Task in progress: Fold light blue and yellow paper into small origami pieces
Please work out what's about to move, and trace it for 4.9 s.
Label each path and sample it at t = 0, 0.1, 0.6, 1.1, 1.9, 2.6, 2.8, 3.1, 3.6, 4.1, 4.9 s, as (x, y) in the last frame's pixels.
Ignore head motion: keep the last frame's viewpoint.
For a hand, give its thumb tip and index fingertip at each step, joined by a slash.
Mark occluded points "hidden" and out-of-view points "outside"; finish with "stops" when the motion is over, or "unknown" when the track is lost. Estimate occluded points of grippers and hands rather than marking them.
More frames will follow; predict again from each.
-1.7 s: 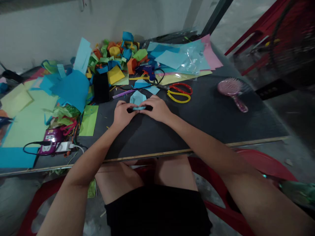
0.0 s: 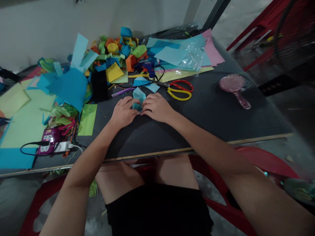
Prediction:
light blue origami paper: (139, 99) (138, 100) (138, 101) (137, 101) (139, 99) (138, 101) (138, 100) (138, 100) (140, 107) (142, 107) (141, 116)
left hand: (138, 112)/(137, 115) (138, 112)/(137, 115) (140, 113)/(137, 114) (141, 115)/(138, 110) (138, 112)/(137, 111) (138, 111)/(138, 112) (138, 111)/(138, 111) (138, 111)/(137, 113) (131, 112)/(135, 113) (135, 112)/(137, 112) (134, 117)/(137, 116)
right hand: (139, 112)/(141, 115) (139, 112)/(141, 115) (140, 111)/(140, 114) (141, 113)/(138, 108) (141, 110)/(138, 107) (140, 111)/(140, 115) (142, 110)/(141, 113) (141, 110)/(141, 113) (144, 111)/(141, 105) (147, 108)/(144, 109) (144, 116)/(144, 118)

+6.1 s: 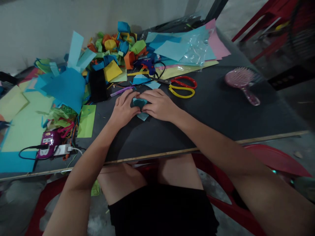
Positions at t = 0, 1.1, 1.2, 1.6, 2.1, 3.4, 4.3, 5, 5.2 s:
left hand: (140, 111)/(137, 112) (138, 109)/(136, 109) (139, 110)/(137, 110) (138, 111)/(137, 112) (139, 114)/(139, 113) (141, 112)/(138, 114) (140, 104)/(135, 111) (140, 104)/(137, 108) (143, 110)/(140, 104)
right hand: (143, 109)/(144, 113) (144, 107)/(143, 110) (144, 107)/(144, 110) (143, 107)/(143, 112) (144, 109)/(138, 111) (147, 115)/(142, 111) (143, 114)/(145, 110) (142, 110)/(142, 110) (143, 109)/(144, 109)

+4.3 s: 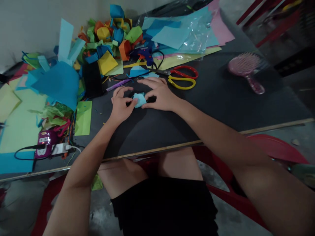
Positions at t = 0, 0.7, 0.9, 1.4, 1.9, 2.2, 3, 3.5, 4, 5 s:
left hand: (138, 99)/(133, 106) (137, 98)/(134, 103) (141, 104)/(137, 98) (140, 106)/(137, 105) (139, 109)/(134, 108) (139, 107)/(138, 106) (140, 108)/(136, 107) (142, 111)/(135, 111) stops
right hand: (140, 108)/(142, 104) (140, 104)/(140, 105) (140, 103)/(141, 103) (140, 105)/(140, 105) (142, 111)/(137, 104) (143, 106)/(136, 100) (142, 104)/(140, 100) (140, 109)/(138, 100) (140, 110)/(141, 111) (140, 106)/(140, 107)

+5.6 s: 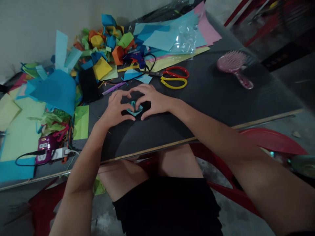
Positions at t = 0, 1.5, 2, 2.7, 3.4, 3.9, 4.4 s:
light blue origami paper: (134, 109) (135, 99) (131, 101) (132, 95) stops
left hand: (136, 119)/(132, 111) (129, 102)/(125, 88) (126, 99)/(128, 95) (127, 93)/(126, 87) (127, 94)/(125, 88) (125, 96)/(124, 90) (128, 96)/(128, 103)
right hand: (140, 119)/(137, 112) (138, 96)/(144, 102) (130, 101)/(131, 98) (131, 99)/(133, 100) (132, 96)/(128, 97) (133, 97)/(127, 92) (133, 93)/(128, 93)

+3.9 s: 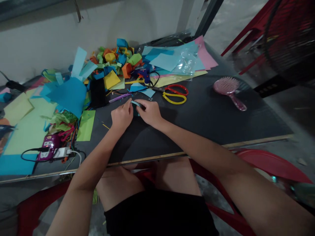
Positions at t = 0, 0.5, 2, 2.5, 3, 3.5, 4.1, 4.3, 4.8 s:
left hand: (129, 105)/(129, 100) (133, 106)/(132, 112) (131, 106)/(133, 106) (133, 107)/(134, 109) (132, 107)/(132, 107) stops
right hand: (137, 107)/(132, 102) (137, 104)/(133, 102) (139, 104)/(141, 111) (138, 104)/(142, 111) (138, 103)/(142, 111) (137, 103)/(141, 109) (135, 101)/(142, 110) (136, 101)/(143, 110) (136, 104)/(137, 108)

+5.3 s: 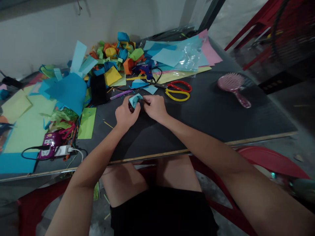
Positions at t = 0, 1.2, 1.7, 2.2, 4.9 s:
light blue origami paper: (135, 100) (141, 110) stops
right hand: (142, 101)/(142, 108) (144, 103)/(143, 101) (146, 103)/(143, 100) (144, 102)/(141, 103) (143, 103)/(143, 100)

